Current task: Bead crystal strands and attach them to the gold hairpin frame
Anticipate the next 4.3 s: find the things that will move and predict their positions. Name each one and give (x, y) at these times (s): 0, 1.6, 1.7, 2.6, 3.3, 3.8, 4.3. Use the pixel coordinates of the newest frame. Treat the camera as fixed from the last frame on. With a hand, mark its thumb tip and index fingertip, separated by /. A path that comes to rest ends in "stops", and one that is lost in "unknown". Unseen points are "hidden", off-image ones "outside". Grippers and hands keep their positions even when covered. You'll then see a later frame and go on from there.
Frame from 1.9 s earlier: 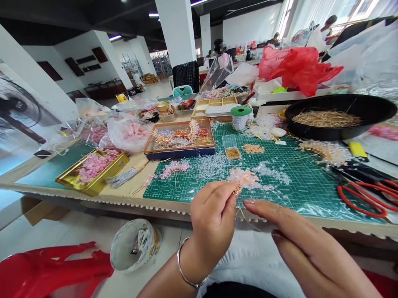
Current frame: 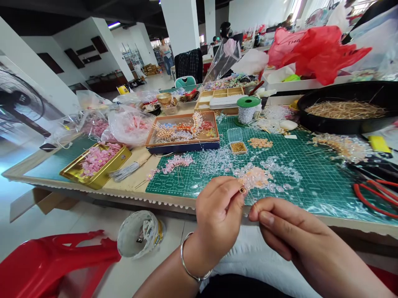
gold hairpin with peach and clear crystal beads: (250, 182) (252, 179) (256, 183) (263, 191) (240, 174) (242, 175) (239, 175)
left hand: (242, 191)/(249, 192) (243, 189)/(252, 188) (247, 192)/(258, 190) (256, 200)/(264, 200) (229, 186)/(241, 181) (235, 189)/(244, 183) (230, 187)/(241, 182)

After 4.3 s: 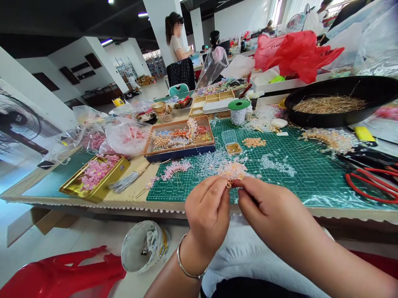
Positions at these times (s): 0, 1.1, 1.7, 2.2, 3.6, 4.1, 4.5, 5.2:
gold hairpin with peach and clear crystal beads: (231, 175) (232, 175) (231, 176) (236, 179) (240, 176) (251, 176) (252, 185) (251, 204)
left hand: (224, 188)/(233, 182) (227, 189)/(236, 180) (224, 186)/(232, 177) (233, 191)/(237, 180) (234, 193)/(240, 181) (248, 208)/(251, 192) (260, 222)/(254, 206) (239, 198)/(248, 195)
right hand: (242, 191)/(237, 199) (241, 189)/(239, 202) (245, 193)/(231, 193) (234, 193)/(244, 214) (243, 184)/(249, 195) (254, 178)/(257, 182) (261, 187)/(264, 193) (257, 205)/(258, 215)

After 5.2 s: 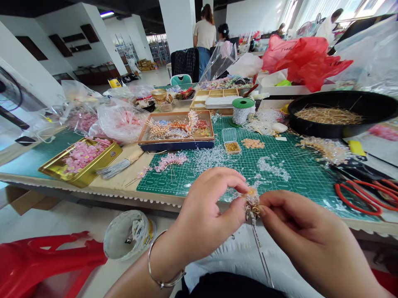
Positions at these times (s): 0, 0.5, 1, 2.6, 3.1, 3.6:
gold hairpin with peach and clear crystal beads: (252, 205) (254, 192) (261, 278) (275, 224) (290, 220) (308, 216)
left hand: (241, 197)/(252, 195) (251, 230)/(276, 235) (272, 248)/(262, 247) (280, 260)/(281, 257) unknown
right hand: (257, 207)/(256, 217) (265, 192)/(260, 196) (257, 227)/(263, 244) unknown

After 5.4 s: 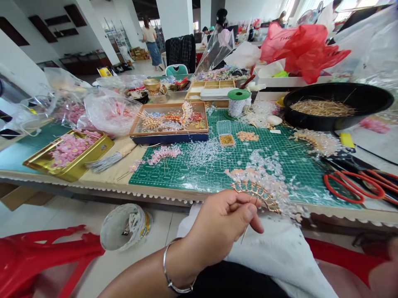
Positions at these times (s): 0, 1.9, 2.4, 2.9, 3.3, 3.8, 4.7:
gold hairpin with peach and clear crystal beads: (261, 190) (261, 196) (246, 188) (256, 194) (260, 195) (265, 197) (265, 198)
left hand: (259, 206)/(260, 208) (254, 208)/(252, 229) (240, 193)/(239, 207) (251, 202)/(247, 217) (257, 201)/(253, 214) (256, 198)/(253, 208) (252, 199)/(251, 209)

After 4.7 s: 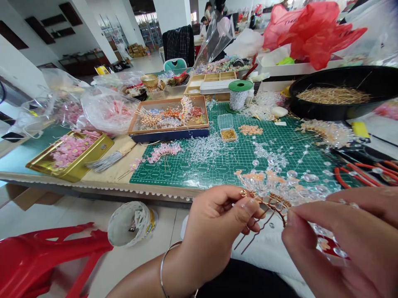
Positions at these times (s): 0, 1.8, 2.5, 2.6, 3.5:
gold hairpin with peach and clear crystal beads: (272, 197) (272, 199) (270, 200) (269, 200) (264, 195)
left hand: (258, 199)/(257, 210) (261, 203)/(260, 215) (263, 204)/(259, 216) (263, 204)/(259, 217) (260, 205)/(256, 227)

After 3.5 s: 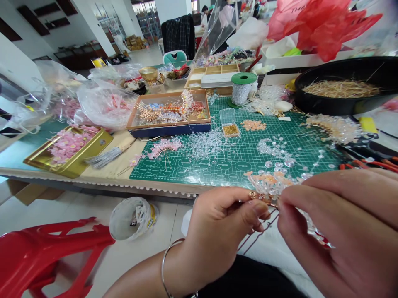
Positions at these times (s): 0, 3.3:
gold hairpin with peach and clear crystal beads: (272, 192) outside
left hand: (268, 203)/(264, 227) outside

